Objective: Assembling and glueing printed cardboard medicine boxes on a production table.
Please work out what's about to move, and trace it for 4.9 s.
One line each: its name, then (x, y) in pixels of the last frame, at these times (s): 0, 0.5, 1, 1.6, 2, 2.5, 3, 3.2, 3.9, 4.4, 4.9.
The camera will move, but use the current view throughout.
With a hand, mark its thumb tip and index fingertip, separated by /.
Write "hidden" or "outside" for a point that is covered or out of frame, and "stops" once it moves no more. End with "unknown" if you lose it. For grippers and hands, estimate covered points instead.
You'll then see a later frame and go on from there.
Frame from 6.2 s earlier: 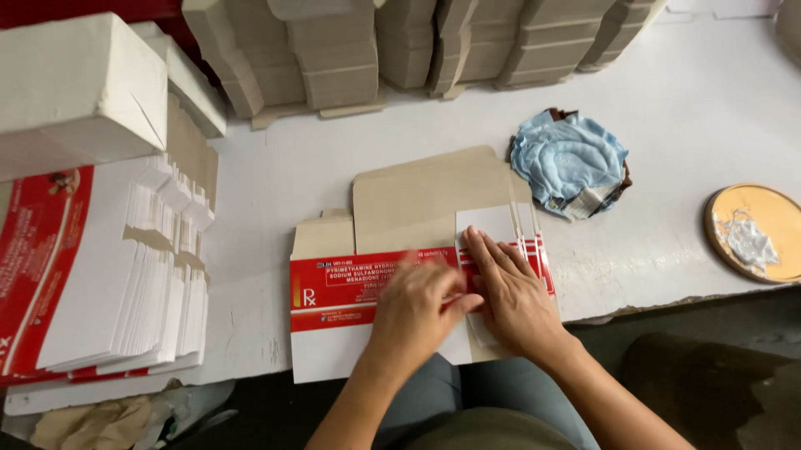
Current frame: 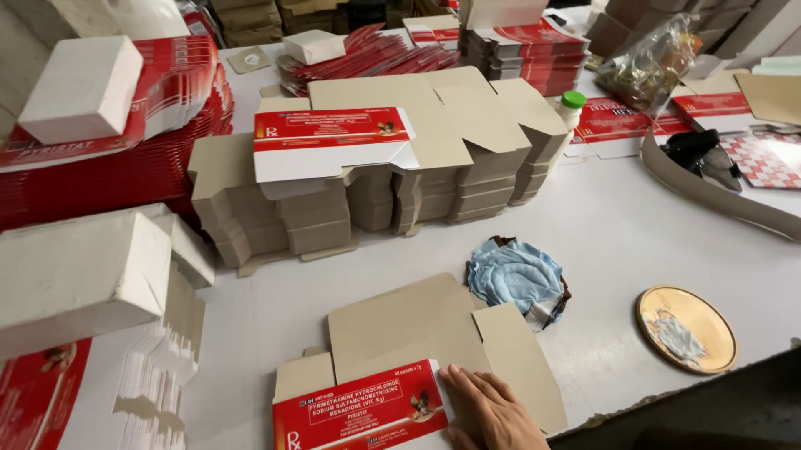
right hand: (448, 429)/(455, 363) (443, 434)/(453, 357) outside/(452, 362) (444, 444)/(459, 360) (453, 427)/(461, 357) (500, 386)/(510, 323) (667, 360)/(691, 327) (669, 362)/(686, 327) (662, 356)/(677, 324) (611, 345)/(619, 314) (454, 373)/(434, 352)

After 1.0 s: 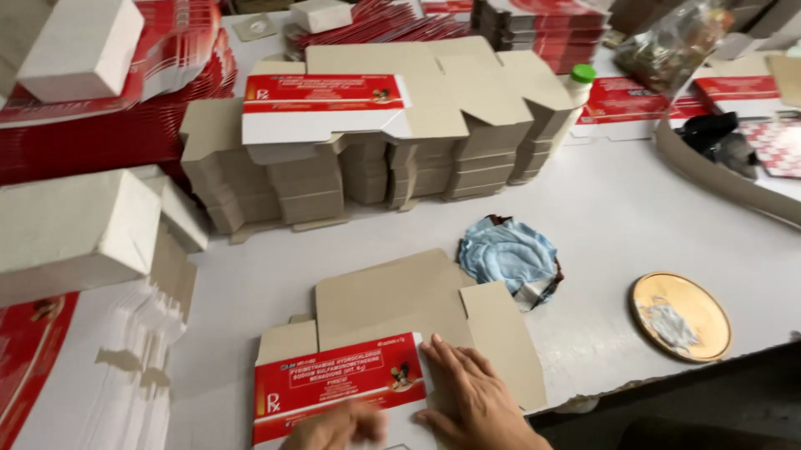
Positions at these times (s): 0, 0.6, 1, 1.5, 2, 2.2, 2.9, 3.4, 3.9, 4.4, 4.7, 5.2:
red and white flat medicine carton: (400, 356) (406, 341) (405, 340) (398, 339) (397, 341) (396, 339) (400, 343) (401, 346) (397, 345) (400, 345) (400, 344) (403, 339)
left hand: (357, 394)/(384, 399) (404, 346)/(394, 328) (409, 349)/(396, 326) (406, 346)/(394, 324) (402, 353)/(395, 328) (400, 352)/(392, 326) (404, 350)/(393, 326) (409, 345)/(399, 322) stops
right hand: (419, 420)/(440, 337) (422, 414)/(447, 336) (432, 398)/(449, 333) (484, 365)/(502, 305) (656, 362)/(687, 332) (659, 364)/(682, 332) (652, 358)/(673, 328) (601, 339)/(614, 309) (439, 347)/(423, 324) (452, 365)/(427, 339) (468, 405)/(435, 374) (446, 416)/(444, 376)

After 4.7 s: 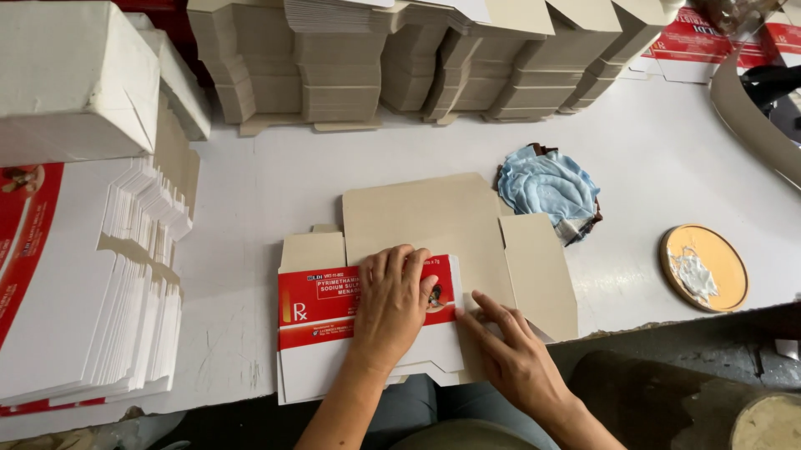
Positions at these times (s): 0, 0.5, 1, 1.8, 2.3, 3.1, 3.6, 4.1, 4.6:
left hand: (438, 278)/(425, 252) (438, 280)/(427, 254) (438, 279)/(427, 255) (435, 272)/(422, 251) (437, 275)/(427, 252) (435, 280)/(428, 259) (396, 278)/(387, 250) (356, 276)/(340, 263) (361, 280)/(338, 263)
right hand: (487, 344)/(459, 312) (466, 353)/(469, 315) (464, 355)/(469, 312) (463, 363)/(463, 314) (527, 316)/(554, 270) (477, 292)/(484, 241) (463, 293)/(470, 246) stops

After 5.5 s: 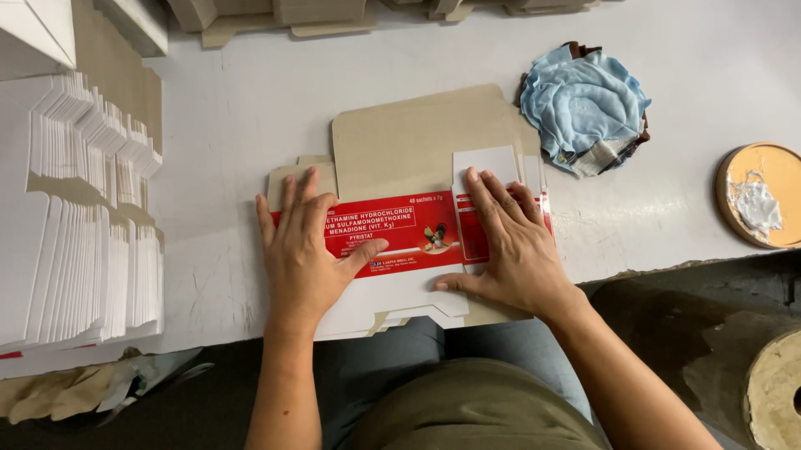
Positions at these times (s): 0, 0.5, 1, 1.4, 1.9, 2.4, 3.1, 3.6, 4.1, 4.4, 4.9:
red and white flat medicine carton: outside outside outside outside outside outside outside (462, 259) (414, 226) (417, 217) (436, 212)
left hand: (387, 248)/(332, 203) (390, 255)/(334, 204) (388, 255)/(332, 205) (387, 257)/(331, 207) (464, 242)/(446, 190) (456, 289)/(440, 267) (475, 271)/(463, 202) (419, 259)/(415, 208) (208, 191)/(202, 151) (331, 216)/(313, 186) (359, 231)/(346, 186)
right hand: (434, 294)/(476, 173) (435, 300)/(473, 173) (449, 261)/(471, 178) (464, 234)/(466, 174) (472, 232)/(467, 184) (468, 234)/(469, 179) outside (464, 322)/(461, 247) (444, 261)/(452, 203) (439, 270)/(455, 196) (441, 283)/(465, 201)

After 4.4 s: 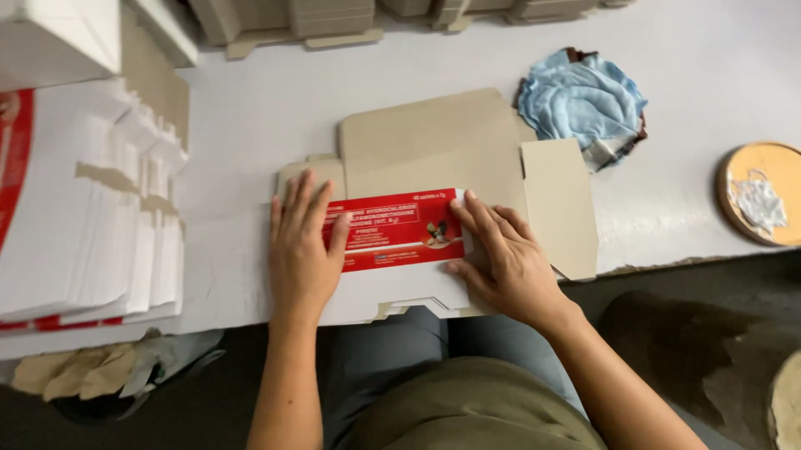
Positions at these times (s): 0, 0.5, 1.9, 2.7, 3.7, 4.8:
red and white flat medicine carton: (429, 209) (445, 207) (453, 213) (443, 213) (447, 206) (427, 208)
left hand: (347, 212)/(331, 184) (373, 228)/(361, 185) (453, 213)/(438, 200) (448, 210)/(436, 192) (450, 208)/(439, 188) (439, 200)/(435, 183)
right hand: (448, 267)/(465, 195) (451, 280)/(476, 200) (735, 260)/(775, 236) (692, 220)/(740, 177) (701, 234)/(703, 205) (472, 248)/(464, 213)

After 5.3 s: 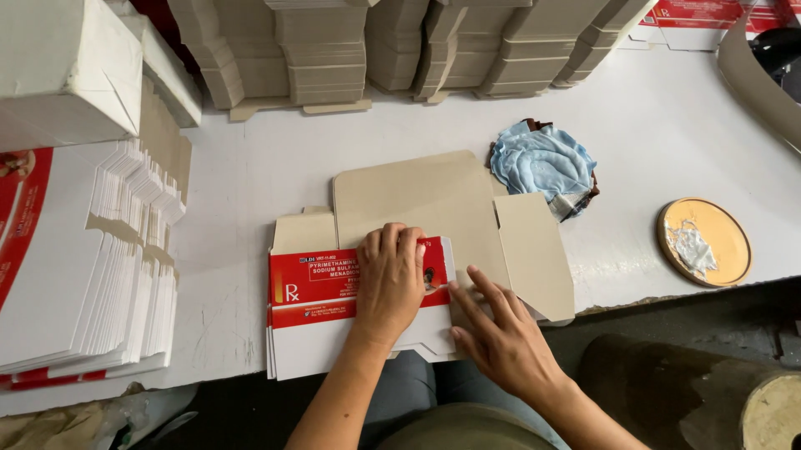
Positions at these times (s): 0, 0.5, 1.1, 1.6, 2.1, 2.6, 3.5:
red and white flat medicine carton: (419, 259) (420, 259) (423, 261) (425, 257) (402, 265) (403, 255) (402, 257)
left hand: (424, 247)/(420, 238) (424, 247)/(420, 239) (426, 254)/(423, 241) (432, 260)/(426, 241) (428, 260)/(424, 240) (431, 255)/(413, 241) (444, 266)/(417, 243)
right hand: (457, 333)/(453, 287) (456, 337)/(457, 284) (470, 296)/(480, 245) (565, 286)/(594, 232) (469, 281)/(460, 233) (445, 295)/(460, 227) (428, 326)/(463, 224)

